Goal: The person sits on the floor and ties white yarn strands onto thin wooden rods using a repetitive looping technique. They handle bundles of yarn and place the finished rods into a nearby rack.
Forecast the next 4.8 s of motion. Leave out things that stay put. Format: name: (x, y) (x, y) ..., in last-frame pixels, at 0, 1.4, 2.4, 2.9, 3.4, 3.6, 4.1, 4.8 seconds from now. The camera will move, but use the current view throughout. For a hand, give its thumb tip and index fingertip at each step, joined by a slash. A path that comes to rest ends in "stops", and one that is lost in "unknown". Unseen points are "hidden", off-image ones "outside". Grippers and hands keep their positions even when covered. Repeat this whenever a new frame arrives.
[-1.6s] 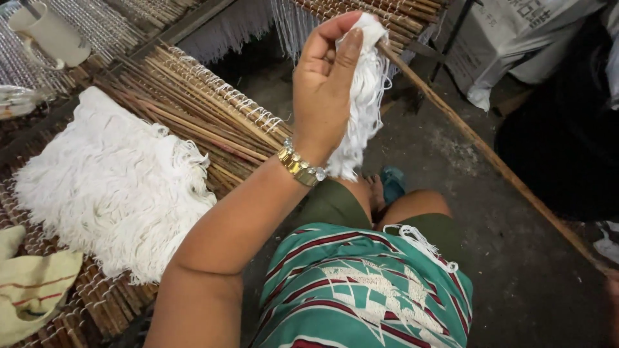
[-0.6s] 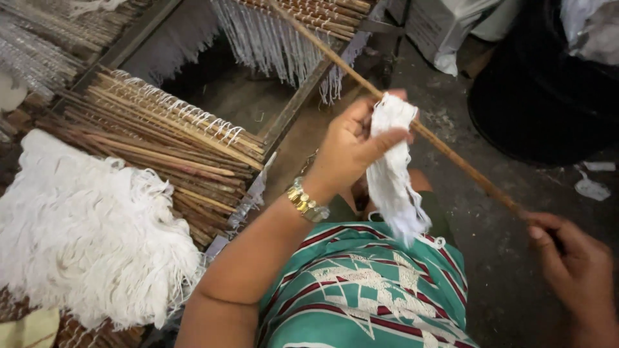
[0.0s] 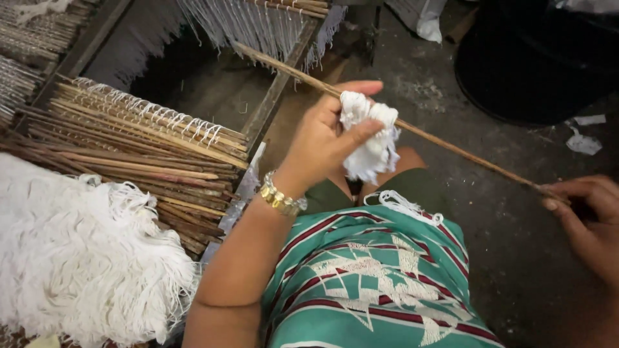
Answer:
thin brown wooden rod: (411, 129) (586, 135) hidden hidden (425, 136) (413, 137) (431, 150) (413, 147)
white yarn bundle: (369, 135) (518, 119) hidden hidden (435, 173) (422, 158) (437, 188) (398, 169)
small white yarn strand: (406, 207) (380, 200) (311, 87) (294, 82) (381, 127) (366, 127) (382, 160) hidden
left hand: (380, 125)/(379, 91) (429, 222)/(434, 228) (305, 92)/(310, 89) (287, 88)/(296, 84) (423, 148)/(431, 144) (431, 157)/(423, 136) (312, 103)/(345, 82) (385, 150)/(392, 135)
right hand: (547, 200)/(549, 191) outside unknown

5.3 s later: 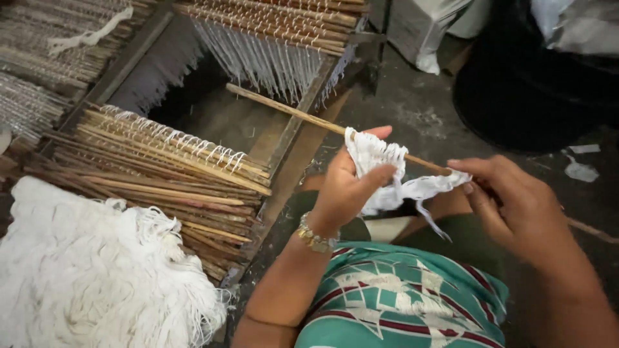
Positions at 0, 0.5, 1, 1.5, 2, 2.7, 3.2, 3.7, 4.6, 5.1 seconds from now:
thin brown wooden rod: (426, 164) (440, 173) (403, 175) hidden hidden (362, 39) stops
flat light wooden rod: hidden hidden hidden hidden hidden (200, 155) (481, 163) (454, 175) (465, 175) (466, 179)
white yarn bundle: (392, 174) (414, 188) (354, 176) (278, 163) (384, 235) (386, 240) (343, 174) (330, 156) (329, 156) (344, 159)
left hand: (393, 166)/(389, 132) (414, 168)/(409, 146) (323, 132)/(309, 116) (258, 151)/(251, 146) (401, 228)/(406, 220) (402, 218)/(402, 214) (333, 150)/(334, 143) (301, 131)/(299, 121) (311, 140)/(309, 126) (324, 144)/(330, 129)
right hand: (467, 187)/(451, 165) (469, 201)/(444, 173) (487, 224)/(468, 201) unknown

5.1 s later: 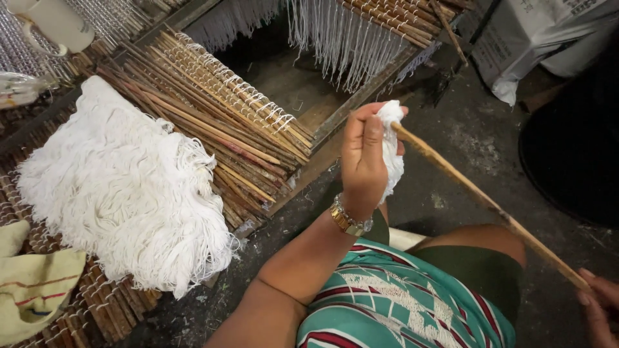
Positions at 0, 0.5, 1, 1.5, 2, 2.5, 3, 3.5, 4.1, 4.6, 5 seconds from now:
flat light wooden rod: (505, 215) (506, 225) (524, 217) (515, 233) (489, 255) (503, 233) (517, 235) (521, 243) (500, 231) (448, 201) (482, 209)
white yarn bundle: (391, 145) (395, 147) (417, 148) (418, 179) (426, 197) (459, 190) (472, 217) (453, 226) (455, 233) (483, 265) (481, 257)
left hand: (376, 123)/(387, 111) (382, 127)/(392, 115) (414, 138)/(412, 118) (436, 143)/(442, 141) (428, 155)/(429, 140) (485, 163)/(483, 172) (485, 197)/(477, 196) (442, 169)/(444, 172) (384, 147)/(390, 153) (488, 237)/(509, 234) (436, 175)/(455, 177)
right hand: (582, 295)/(582, 274) (588, 295)/(575, 275) (603, 286)/(596, 278) (587, 299)/(576, 287) (555, 304)/(535, 299) (542, 290)/(535, 274) (565, 288)/(554, 277) (513, 255)/(514, 231) (506, 250)/(517, 235) (504, 257)/(509, 236) (502, 237)/(506, 222)

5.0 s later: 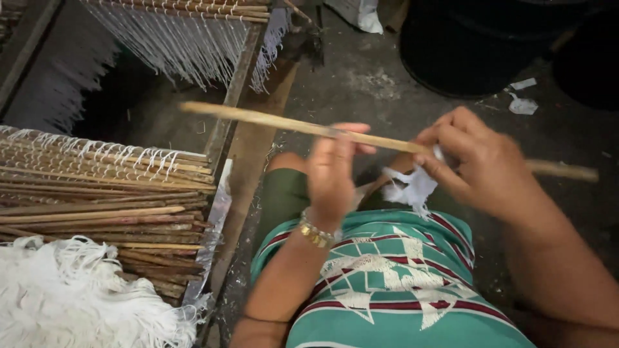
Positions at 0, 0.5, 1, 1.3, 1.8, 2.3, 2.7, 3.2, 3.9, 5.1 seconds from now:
flat light wooden rod: (392, 144) (358, 125) (377, 123) (353, 121) (360, 123) (356, 122) (353, 122) (359, 122) (371, 129) (388, 116)
white yarn bundle: (414, 186) (415, 155) (410, 169) (401, 165) (407, 171) (402, 175) (405, 172) (400, 166) (398, 168) (421, 167)
left hand: (338, 136)/(355, 128) (402, 152)/(399, 146) (349, 134)/(356, 132) (377, 148)/(385, 144) (390, 157)/(403, 148) (380, 149)/(394, 148) (392, 159)/(399, 152) (388, 153)/(397, 144) (371, 142)/(379, 145) (341, 133)/(346, 125)
right hand: (420, 159)/(417, 143) (441, 124)/(417, 122) (423, 135)/(422, 121) (406, 141)/(419, 135) (412, 140)/(422, 134) (417, 136)/(424, 136) (410, 138)/(429, 139) (411, 135)/(423, 134) (412, 136)/(414, 123) (435, 129)/(431, 116)

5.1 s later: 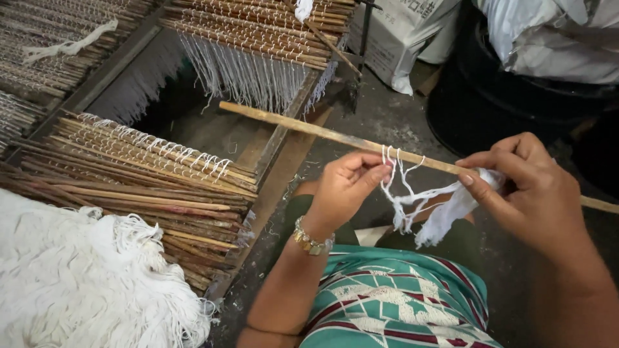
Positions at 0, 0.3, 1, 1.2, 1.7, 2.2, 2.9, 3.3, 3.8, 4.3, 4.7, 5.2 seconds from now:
flat light wooden rod: (424, 160) (419, 156) (436, 157) (448, 145) (485, 50) (499, 139) (438, 160) (424, 152) (421, 151) (400, 143) (400, 139) (395, 139)
white yarn bundle: (450, 208) (448, 208) (461, 194) (480, 205) (523, 203) (503, 187) (456, 203) (456, 201) (452, 211) (449, 203) (451, 204) (446, 207)
left hand: (384, 166)/(388, 160) (364, 153)/(374, 162) (295, 142)/(306, 137) (316, 146)/(329, 151) (317, 159)/(331, 175) (422, 138)/(430, 119) (425, 172)/(426, 145) (446, 184)/(450, 178) (403, 155)/(409, 151) (448, 185)/(448, 179) (445, 181)/(446, 176) (449, 187)/(452, 181)
right hand: (464, 177)/(462, 166) (464, 174)/(462, 162) (482, 174)/(484, 167) (494, 164)/(499, 157) (523, 158)/(524, 158) (531, 156)/(534, 160) (509, 174)/(488, 163) (507, 185)/(480, 164) (468, 174)/(479, 173) (460, 174)/(466, 169) (481, 162)/(469, 161) (478, 163)/(465, 164)

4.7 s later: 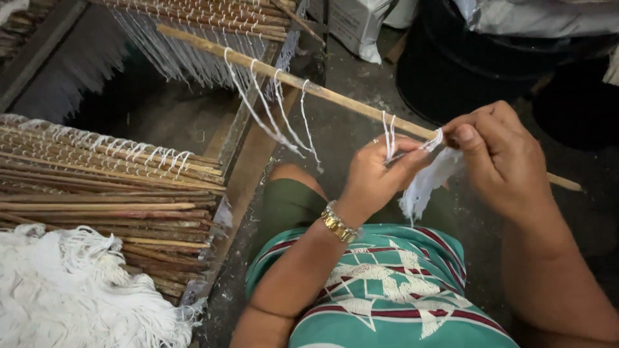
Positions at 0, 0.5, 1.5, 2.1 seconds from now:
flat light wooden rod: (372, 113) (367, 114) (401, 125) (381, 112)
white yarn bundle: (429, 177) (425, 181) (443, 177) (432, 181)
left hand: (422, 154)/(423, 148) (426, 160)/(429, 153) (392, 141)/(386, 133) (362, 124)/(369, 147)
right hand: (458, 130)/(444, 130) (455, 132)/(440, 133) (459, 146)/(451, 130) (443, 141)/(440, 126)

